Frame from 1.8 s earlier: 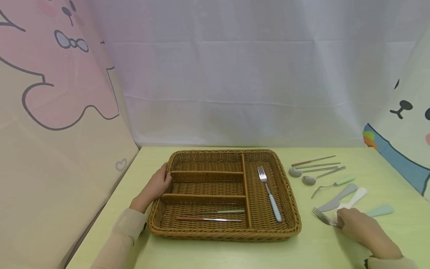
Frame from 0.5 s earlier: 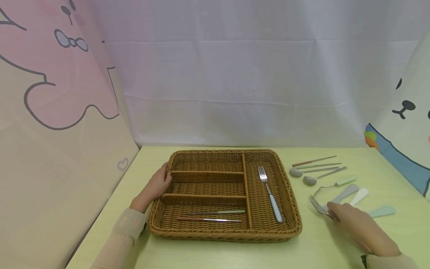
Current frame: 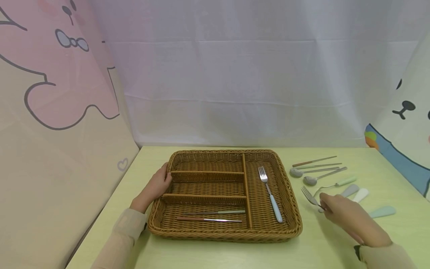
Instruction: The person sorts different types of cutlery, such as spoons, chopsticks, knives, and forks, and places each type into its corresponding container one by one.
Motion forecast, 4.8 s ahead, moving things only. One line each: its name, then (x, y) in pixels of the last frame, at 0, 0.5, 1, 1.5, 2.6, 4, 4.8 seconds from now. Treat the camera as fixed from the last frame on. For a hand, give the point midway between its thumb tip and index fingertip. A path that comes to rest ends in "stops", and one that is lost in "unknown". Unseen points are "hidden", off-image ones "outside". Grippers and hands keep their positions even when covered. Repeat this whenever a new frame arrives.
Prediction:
pink-handled fork: (331, 214) (318, 201) (301, 185) (285, 178) (265, 178) (266, 199) (267, 202)
right hand: (324, 211) (310, 196) (296, 180) (277, 172) (258, 169) (255, 187) (258, 190)

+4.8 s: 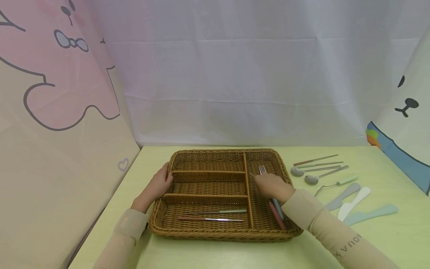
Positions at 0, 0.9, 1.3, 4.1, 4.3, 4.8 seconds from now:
right hand: (259, 189) (261, 191) (263, 179) (331, 184) (330, 183) (328, 179)

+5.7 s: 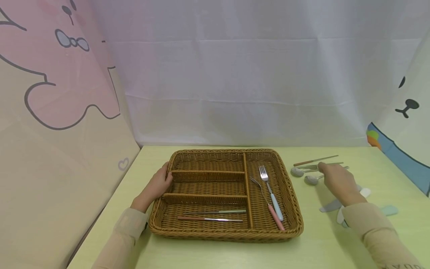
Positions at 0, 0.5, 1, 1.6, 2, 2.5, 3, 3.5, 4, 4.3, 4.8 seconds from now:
green-handled fork: (329, 171) (322, 168) (314, 165) (306, 164) (297, 163) (287, 164) (279, 167) (277, 179) (276, 188) (276, 191) (277, 194)
right hand: (323, 174) (320, 171) (310, 169) (304, 166) (293, 163) (285, 162) (277, 165) (274, 172) (273, 172) (273, 177) (273, 185)

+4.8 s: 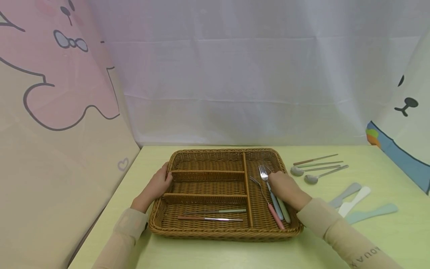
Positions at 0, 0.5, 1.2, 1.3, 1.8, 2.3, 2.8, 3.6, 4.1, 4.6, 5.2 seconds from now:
right hand: (273, 184) (273, 186) (274, 182) (275, 180) (289, 170) (307, 171) (317, 176) (318, 178) (319, 178) (316, 176) (309, 169)

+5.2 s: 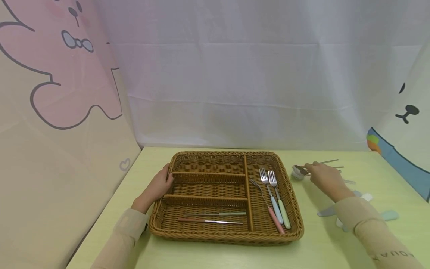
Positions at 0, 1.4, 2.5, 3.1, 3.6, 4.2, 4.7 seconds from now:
steel spoon: (322, 176) (273, 176) (238, 180) (224, 183) (216, 186) (216, 191) (217, 192)
right hand: (309, 173) (259, 173) (224, 181) (217, 188) (214, 195) stops

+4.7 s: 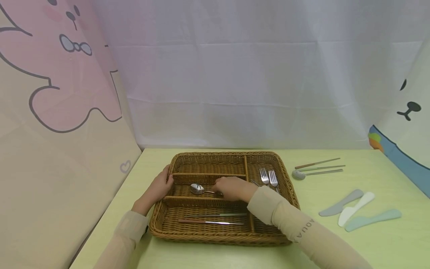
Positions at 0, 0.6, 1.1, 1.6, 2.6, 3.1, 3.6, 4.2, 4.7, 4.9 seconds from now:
steel spoon: (317, 173) (317, 173) (317, 173) (317, 173) (317, 173) (318, 174) (319, 176) (320, 171) (311, 164) (304, 163)
right hand: (217, 194) (231, 177) (259, 166) (289, 163) (311, 174) (307, 172) (310, 177) (311, 170) (301, 163) (295, 162)

